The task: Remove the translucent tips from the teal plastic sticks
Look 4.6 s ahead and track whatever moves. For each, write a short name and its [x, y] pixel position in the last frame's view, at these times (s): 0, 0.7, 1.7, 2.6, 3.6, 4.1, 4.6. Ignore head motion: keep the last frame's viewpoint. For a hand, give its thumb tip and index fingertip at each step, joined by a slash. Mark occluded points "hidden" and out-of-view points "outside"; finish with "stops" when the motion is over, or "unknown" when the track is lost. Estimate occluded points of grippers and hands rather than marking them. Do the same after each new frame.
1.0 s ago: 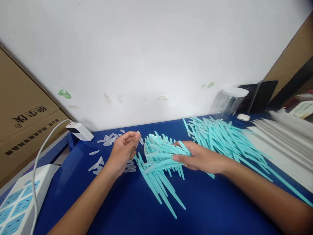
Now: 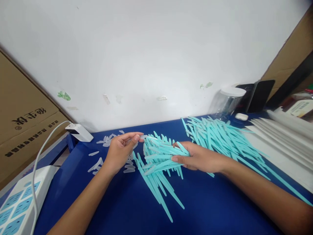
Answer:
bunch of teal plastic sticks: [168, 155] [168, 164] [168, 147] [168, 147] [170, 143] [169, 145] [167, 149]
translucent plastic tip: [144, 137] [151, 147] hidden hidden hidden hidden hidden
translucent plastic tip: hidden hidden hidden [138, 175] [142, 174] [141, 144] [146, 140]
left hand: [140, 136]/[142, 134] [148, 145]/[151, 146] [141, 143]/[144, 136] [133, 134]/[132, 142] [143, 175]/[137, 173] [140, 149]/[136, 153] [145, 143]/[143, 145]
right hand: [172, 163]/[174, 159] [173, 172]/[175, 168] [172, 152]/[176, 152] [173, 153]/[178, 151] [174, 150]/[181, 149] [173, 152]/[179, 149] [171, 153]/[177, 154]

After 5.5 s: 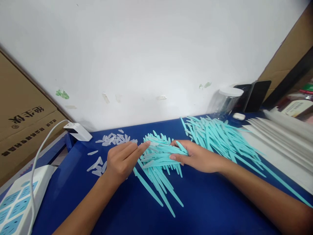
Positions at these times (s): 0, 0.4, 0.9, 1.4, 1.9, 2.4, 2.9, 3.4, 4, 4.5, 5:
translucent plastic tip: hidden hidden hidden [140, 132] [148, 137] [154, 145] [153, 145] hidden hidden hidden hidden
left hand: [139, 147]/[151, 142] [143, 149]/[156, 145] [143, 144]/[148, 143] [136, 132]/[135, 134] [143, 139]/[143, 136] [149, 145]/[152, 142] [149, 143]/[150, 143] [142, 137]/[142, 140] [146, 145]/[139, 154] [146, 145]/[144, 153] [151, 153]/[146, 156]
right hand: [171, 158]/[172, 154] [171, 165]/[173, 162] [172, 165]/[175, 162] [173, 160]/[175, 155] [172, 160]/[174, 158] [171, 163]/[173, 160] [171, 163]/[174, 161] [173, 160]/[174, 157] [174, 157]/[176, 155] stops

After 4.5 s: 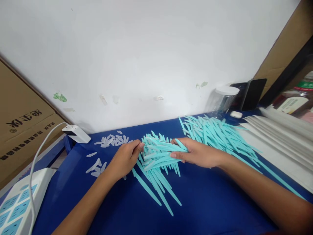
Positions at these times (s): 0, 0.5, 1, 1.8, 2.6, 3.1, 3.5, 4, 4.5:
bunch of teal plastic sticks: [165, 151] [165, 152] [165, 152] [166, 152] [165, 153] [165, 153] [164, 155] [164, 156] [163, 158]
translucent plastic tip: hidden hidden [142, 141] [145, 140] [145, 140] [145, 140] [146, 141] [150, 144] [152, 148]
left hand: [144, 145]/[142, 153] [149, 154]/[144, 156] [144, 143]/[143, 148] [143, 142]/[141, 139] [142, 141]/[141, 139] [141, 140]/[140, 137] [143, 142]/[142, 138] [147, 145]/[148, 141] [150, 148]/[150, 146]

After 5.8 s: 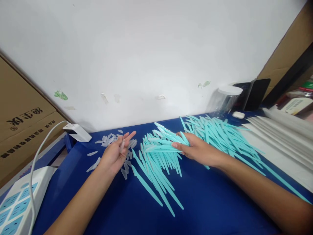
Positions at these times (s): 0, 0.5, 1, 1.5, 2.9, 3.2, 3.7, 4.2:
bunch of teal plastic sticks: [169, 141] [169, 141] [169, 142] [167, 145] [164, 155] [165, 157] [165, 152] [166, 148]
translucent plastic tip: [122, 145] [125, 140] [134, 133] [150, 142] [155, 146] [159, 151] hidden hidden
left hand: [123, 136]/[127, 133] [128, 136]/[133, 136] [136, 131]/[137, 137] [148, 142]/[149, 141] [151, 147]/[156, 146] [156, 151]/[161, 150] [148, 145]/[152, 139] [141, 137]/[143, 132]
right hand: [172, 145]/[177, 146] [172, 145]/[177, 147] [172, 146]/[176, 147] [171, 149]/[174, 149] [169, 159]/[168, 155] [170, 162]/[163, 150] [169, 156]/[171, 155] [170, 153]/[175, 153]

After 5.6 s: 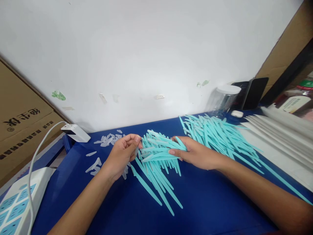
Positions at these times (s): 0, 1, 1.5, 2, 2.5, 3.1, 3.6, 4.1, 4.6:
bunch of teal plastic sticks: [164, 148] [165, 146] [167, 146] [167, 145] [166, 147] [165, 152] [164, 155] [163, 158] [163, 160]
translucent plastic tip: hidden hidden hidden hidden [138, 138] [152, 141] [153, 142] [157, 148] [160, 150]
left hand: [141, 136]/[141, 145] [143, 143]/[144, 143] [144, 151]/[148, 148] [144, 147]/[143, 147] [138, 136]/[138, 138] [147, 144]/[149, 142] [148, 145]/[149, 141] [153, 149]/[157, 147] [154, 150]/[160, 149]
right hand: [169, 152]/[172, 152] [170, 149]/[175, 151] [171, 148]/[172, 149] [171, 149]/[170, 149] [171, 151]/[170, 150] [169, 156]/[174, 155] [169, 161]/[170, 157] [168, 162]/[162, 149] [166, 161]/[162, 150]

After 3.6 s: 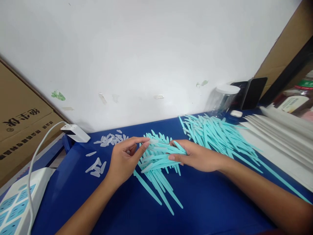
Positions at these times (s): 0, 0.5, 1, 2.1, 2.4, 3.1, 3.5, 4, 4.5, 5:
translucent plastic tip: [153, 142] [157, 148] [159, 150] hidden hidden hidden hidden hidden hidden hidden
left hand: [148, 145]/[149, 141] [152, 149]/[157, 147] [154, 150]/[160, 149] [137, 140]/[145, 137] [136, 135]/[138, 129] [144, 138]/[142, 141] [148, 141]/[149, 142] [152, 148]/[157, 147] [153, 149]/[158, 149] [137, 134]/[149, 134]
right hand: [169, 160]/[170, 157] [168, 162]/[162, 149] [165, 160]/[162, 150] [168, 159]/[165, 146] [167, 159]/[165, 148] [168, 164]/[165, 152] [167, 163]/[164, 153] [167, 162]/[165, 156] [167, 164]/[166, 158] [166, 156]/[167, 151]

